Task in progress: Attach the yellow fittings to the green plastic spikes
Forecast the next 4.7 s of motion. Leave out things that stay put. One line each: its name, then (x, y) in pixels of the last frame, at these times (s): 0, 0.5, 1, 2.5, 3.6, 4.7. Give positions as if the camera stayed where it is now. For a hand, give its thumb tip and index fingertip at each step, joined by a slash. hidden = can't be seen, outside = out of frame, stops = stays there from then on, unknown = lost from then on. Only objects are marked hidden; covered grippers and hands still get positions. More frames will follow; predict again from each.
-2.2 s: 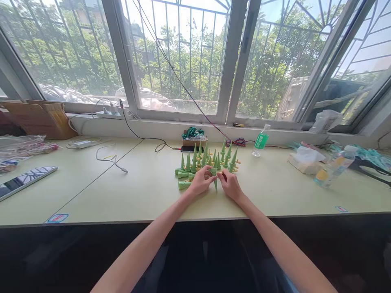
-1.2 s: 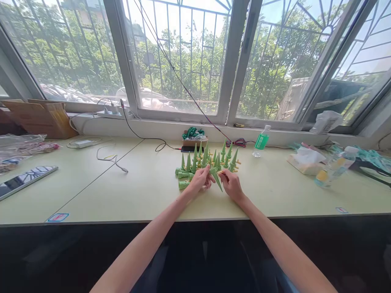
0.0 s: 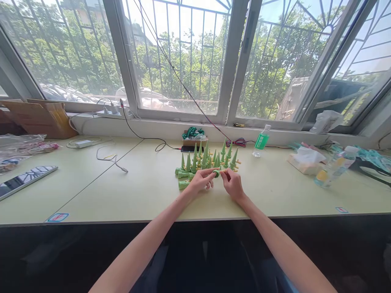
left hand: (217, 173)/(220, 170) (214, 167)/(218, 169) (215, 170)/(216, 170) (213, 172)/(210, 171) (218, 174)/(215, 169) (209, 167)/(216, 187)

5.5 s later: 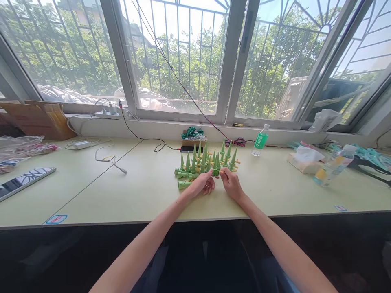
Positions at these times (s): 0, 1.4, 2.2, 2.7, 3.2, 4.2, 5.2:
left hand: (213, 168)/(218, 183) (216, 178)/(217, 169) (216, 170)/(215, 174) (218, 175)/(216, 169) (213, 168)/(215, 179) (217, 172)/(216, 176) (210, 165)/(213, 175)

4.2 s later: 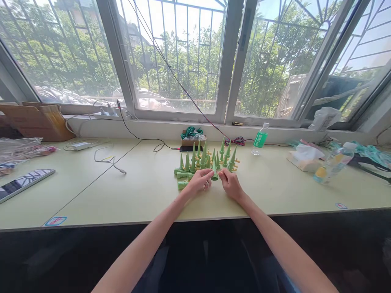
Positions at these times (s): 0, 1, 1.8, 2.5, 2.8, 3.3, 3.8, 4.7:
left hand: (216, 172)/(216, 176) (210, 164)/(213, 174) (216, 172)/(214, 168) (213, 168)/(214, 175) (208, 164)/(214, 184) (209, 166)/(216, 185) (209, 167)/(217, 184) (217, 175)/(216, 176)

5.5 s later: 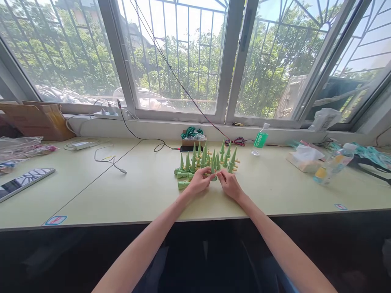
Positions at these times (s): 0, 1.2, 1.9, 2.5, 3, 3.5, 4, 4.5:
left hand: (217, 174)/(212, 176) (216, 172)/(214, 183) (214, 168)/(214, 178) (210, 166)/(217, 184) (213, 168)/(217, 179) (216, 174)/(218, 171) (216, 174)/(216, 168) (214, 168)/(212, 170)

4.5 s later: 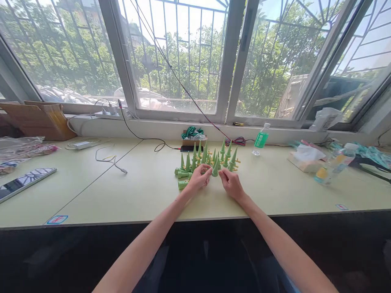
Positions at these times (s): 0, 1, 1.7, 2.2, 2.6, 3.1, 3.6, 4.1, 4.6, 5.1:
left hand: (214, 168)/(212, 169) (217, 174)/(215, 170) (214, 167)/(213, 171) (210, 165)/(213, 181) (211, 166)/(214, 174) (212, 167)/(215, 175) (214, 171)/(216, 170) (217, 175)/(218, 165) (210, 164)/(213, 171) (211, 166)/(214, 178)

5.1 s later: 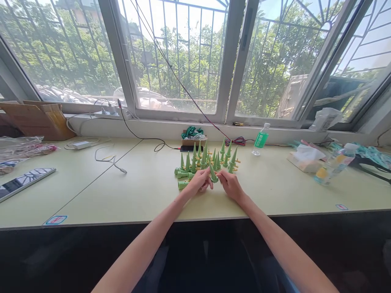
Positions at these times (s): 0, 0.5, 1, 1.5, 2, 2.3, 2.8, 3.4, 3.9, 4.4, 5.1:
left hand: (211, 166)/(214, 178) (218, 175)/(216, 171) (217, 172)/(215, 168) (212, 166)/(213, 181) (211, 167)/(220, 187) (214, 169)/(221, 186) (217, 174)/(219, 177) (219, 181)/(218, 176) (217, 174)/(217, 168) (216, 171)/(217, 173) (217, 176)/(216, 170)

